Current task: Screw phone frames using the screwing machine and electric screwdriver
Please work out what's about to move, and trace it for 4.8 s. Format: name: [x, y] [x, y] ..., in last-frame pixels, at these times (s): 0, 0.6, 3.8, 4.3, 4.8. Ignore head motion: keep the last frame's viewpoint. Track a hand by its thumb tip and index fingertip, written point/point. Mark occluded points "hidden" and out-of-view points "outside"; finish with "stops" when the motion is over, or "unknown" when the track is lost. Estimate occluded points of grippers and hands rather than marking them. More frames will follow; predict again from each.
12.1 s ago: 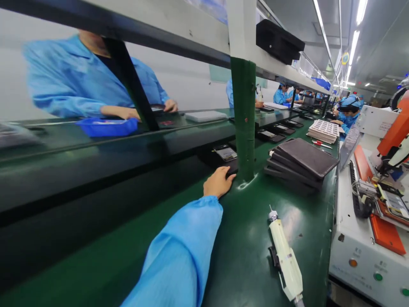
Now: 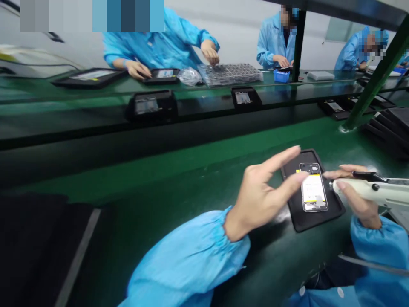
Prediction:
white electric screwdriver: [374, 191] [355, 170] hidden hidden hidden
stack of black foam trays: [42, 252] hidden hidden hidden outside
left hand: [304, 179]/[298, 152] [271, 190]/[268, 181] unknown
right hand: [340, 177]/[338, 167] [362, 166]/[355, 153] unknown

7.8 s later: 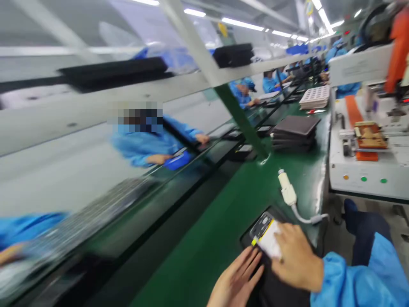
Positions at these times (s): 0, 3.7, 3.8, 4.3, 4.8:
black foam tray: hidden hidden [266, 243] [253, 242] [253, 242]
phone with yellow tab: [268, 235] [359, 120] hidden hidden hidden
black foam tray: hidden [236, 160] [236, 160] [236, 160] [237, 172]
phone with yellow tab: hidden [234, 157] [234, 157] [234, 157] [237, 166]

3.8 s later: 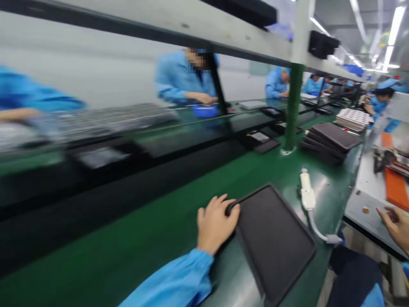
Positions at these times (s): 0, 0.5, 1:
black foam tray: [272, 239] [259, 230] [259, 230]
black foam tray: [261, 140] [261, 140] [255, 152]
phone with yellow tab: [259, 136] [259, 136] [257, 147]
right hand: [372, 209]/[377, 210] [265, 160]/[264, 161] [260, 161]/[254, 159]

